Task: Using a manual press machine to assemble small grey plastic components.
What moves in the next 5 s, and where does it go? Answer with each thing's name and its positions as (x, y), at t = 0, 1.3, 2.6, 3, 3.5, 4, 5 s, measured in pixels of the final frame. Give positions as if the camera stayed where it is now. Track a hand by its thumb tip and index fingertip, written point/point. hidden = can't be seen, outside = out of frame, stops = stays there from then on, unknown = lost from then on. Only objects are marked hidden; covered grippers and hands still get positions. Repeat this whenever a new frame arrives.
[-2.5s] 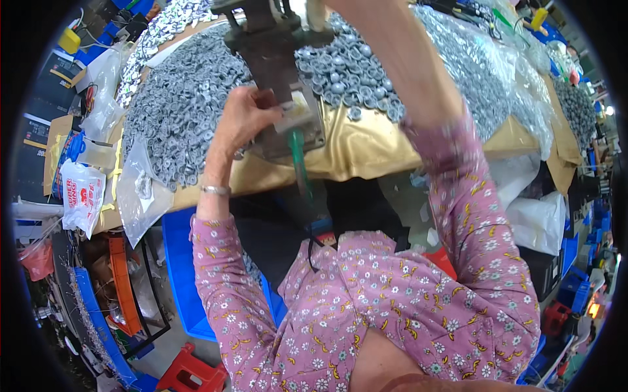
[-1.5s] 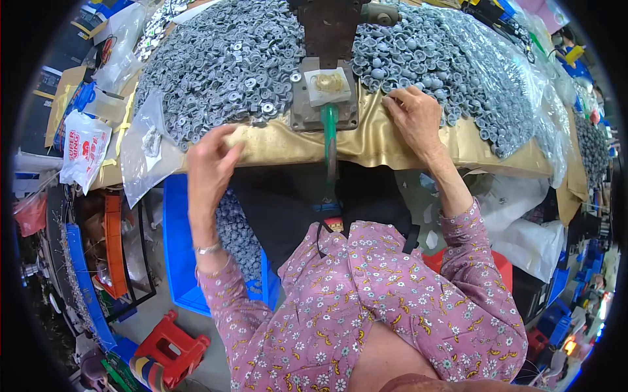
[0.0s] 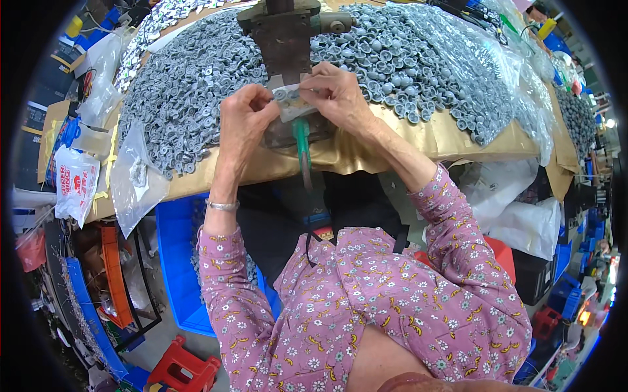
grey plastic dome cap: (295, 96) (271, 110) hidden hidden hidden hidden hidden
grey plastic disc: (280, 95) (271, 108) hidden hidden hidden hidden hidden
grey plastic dome cap: hidden hidden (373, 111) (368, 109) (298, 92) (301, 93) (292, 96)
grey plastic disc: hidden hidden hidden (237, 157) (238, 156) (261, 121) (291, 94)
left hand: (275, 104)/(270, 103) (262, 116)/(260, 113) (238, 124)/(230, 129) (237, 150)/(231, 158) (240, 161)/(232, 163) (257, 130)/(252, 126) (284, 98)/(280, 95)
right hand: (304, 96)/(300, 90) (346, 13)/(347, 12) (378, 106)/(376, 100) (369, 112)/(372, 109) (302, 92)/(305, 86) (304, 93)/(302, 85) unknown

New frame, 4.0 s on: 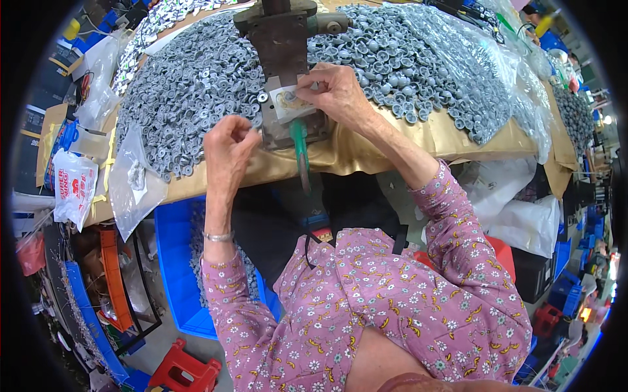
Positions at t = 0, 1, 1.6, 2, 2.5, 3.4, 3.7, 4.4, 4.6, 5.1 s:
press lever with red knob: hidden (322, 3) (309, 4) hidden hidden hidden hidden hidden hidden hidden
grey plastic dome cap: (295, 95) (287, 98) (260, 107) hidden hidden hidden hidden hidden hidden hidden
grey plastic disc: (256, 123) (286, 96) (259, 106) hidden hidden hidden hidden hidden hidden hidden
grey plastic dome cap: hidden hidden hidden (352, 98) (314, 87) (289, 97) (288, 100) (289, 96) stops
grey plastic disc: hidden hidden hidden hidden (242, 134) (230, 163) (290, 227) hidden hidden hidden
left hand: (253, 133)/(248, 129) (279, 100)/(275, 97) (251, 116)/(248, 112) (220, 174)/(209, 164) (244, 139)/(239, 142) (223, 169)/(222, 166) (239, 127)/(234, 129) (248, 149)/(240, 140) (252, 149)/(241, 144) (255, 140)/(246, 153)

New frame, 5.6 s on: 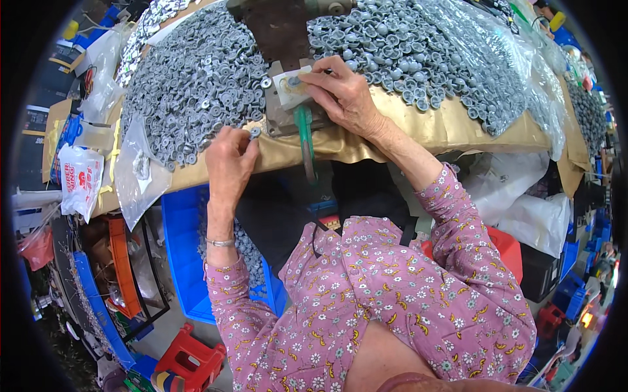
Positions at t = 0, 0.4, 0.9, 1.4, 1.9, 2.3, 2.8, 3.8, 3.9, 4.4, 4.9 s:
grey plastic dome cap: (293, 81) (295, 82) (293, 81) (294, 87) (248, 116) hidden hidden hidden hidden hidden hidden
grey plastic disc: (255, 132) (285, 82) (292, 78) (293, 86) (246, 114) hidden hidden hidden hidden hidden hidden
grey plastic dome cap: hidden hidden hidden hidden hidden (343, 78) (309, 74) (296, 81) (294, 82) (296, 87) (239, 123)
grey plastic disc: hidden hidden hidden hidden hidden (225, 132) (250, 133) (292, 77) (292, 78) (295, 86) (239, 121)
left hand: (252, 140)/(246, 138) (279, 93)/(273, 90) (284, 85)/(278, 84) (286, 91)/(279, 91) (239, 123)/(234, 121) (232, 134)/(224, 127) (245, 137)/(241, 136) (286, 89)/(281, 84) (285, 90)/(281, 83) (286, 91)/(280, 87) (234, 127)/(231, 127)
right hand: (310, 90)/(304, 79) (310, 92)/(304, 79) (323, 57)/(317, 49) unknown

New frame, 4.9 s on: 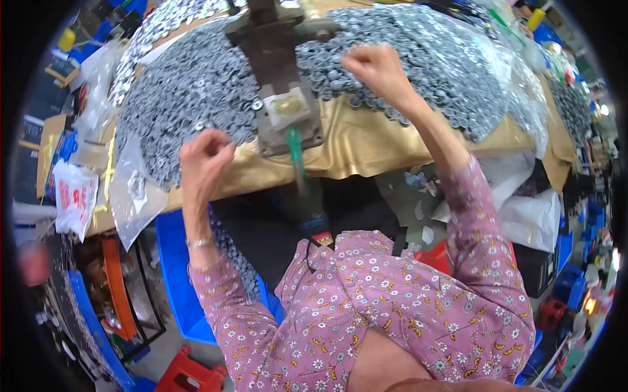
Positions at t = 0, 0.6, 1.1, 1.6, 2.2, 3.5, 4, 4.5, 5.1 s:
press lever with red knob: hidden hidden hidden hidden (300, 8) (300, 8) (300, 8) (300, 8) outside
grey plastic dome cap: hidden (349, 100) (288, 99) hidden hidden hidden (284, 102) (279, 104) (286, 107)
grey plastic disc: hidden (248, 133) (249, 157) hidden hidden hidden (276, 96) (277, 101) (285, 106)
left hand: (227, 147)/(224, 147) (253, 137)/(245, 133) (245, 155)/(241, 164) (235, 160)/(225, 164) (238, 156)/(236, 147) (265, 96)/(260, 94) (269, 105)/(266, 106) (270, 106)/(266, 106) (274, 111)/(268, 108)
right hand: (344, 57)/(347, 60) (350, 105)/(350, 99) (294, 97)/(295, 89) (279, 104)/(284, 99) (272, 120)/(282, 110) (285, 114)/(291, 109) (291, 117)/(291, 101) (313, 61)/(310, 57) unknown

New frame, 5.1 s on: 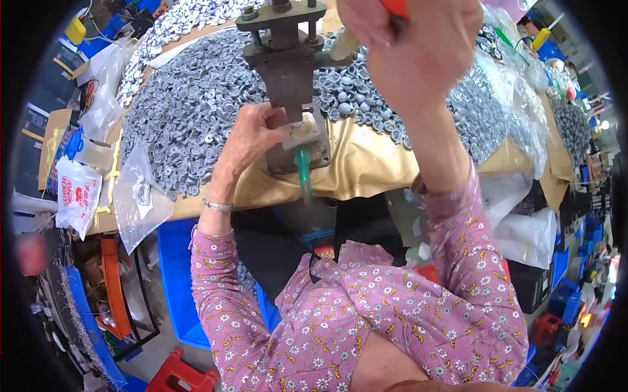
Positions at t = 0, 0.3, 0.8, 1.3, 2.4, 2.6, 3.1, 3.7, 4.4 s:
press lever with red knob: (355, 35) (328, 18) hidden hidden hidden hidden (317, 31) (349, 45) hidden
grey plastic dome cap: (295, 125) (276, 126) hidden hidden hidden hidden hidden hidden hidden
grey plastic disc: (294, 124) (275, 124) hidden hidden hidden hidden hidden hidden hidden
grey plastic dome cap: hidden hidden hidden (331, 118) (295, 122) (295, 121) (294, 122) (293, 124) hidden
grey plastic disc: hidden hidden hidden hidden (247, 164) (266, 143) (290, 117) (292, 123) hidden
left hand: (284, 129)/(278, 125) (268, 132)/(266, 130) (229, 186)/(218, 174) (228, 164)/(225, 163) (244, 174)/(241, 171) (261, 153)/(257, 148) (284, 126)/(279, 126) (284, 128)/(278, 129) (211, 227)/(203, 230)

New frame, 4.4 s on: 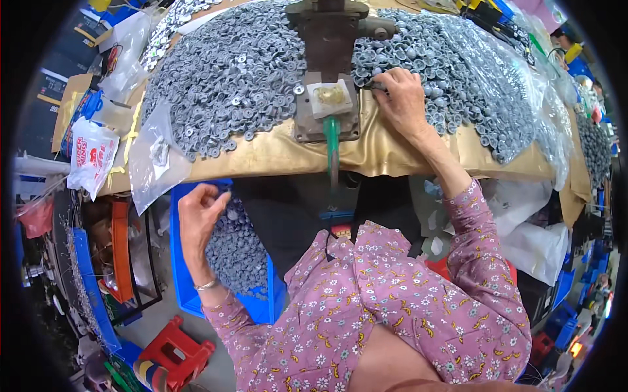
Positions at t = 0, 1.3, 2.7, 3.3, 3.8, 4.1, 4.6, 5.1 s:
press lever with red knob: hidden (362, 6) (362, 6) (362, 6) (362, 6) outside outside outside
grey plastic dome cap: (375, 85) hidden (325, 92) (326, 92) (324, 91) hidden hidden hidden
grey plastic disc: hidden hidden (271, 142) (320, 87) (323, 88) hidden hidden hidden
left hand: (226, 194)/(218, 196) (256, 139)/(245, 138) (275, 148)/(265, 144) (311, 95)/(307, 90) (317, 94)/(313, 91) (315, 94)/(310, 87) (288, 101)/(285, 98) (188, 222)/(186, 227)
right hand: (378, 91)/(376, 81) (370, 116)/(367, 108) (333, 97)/(334, 89) (334, 104)/(332, 92) (368, 12)/(358, 10) outside (352, 1)/outside (371, 89)/(382, 80)

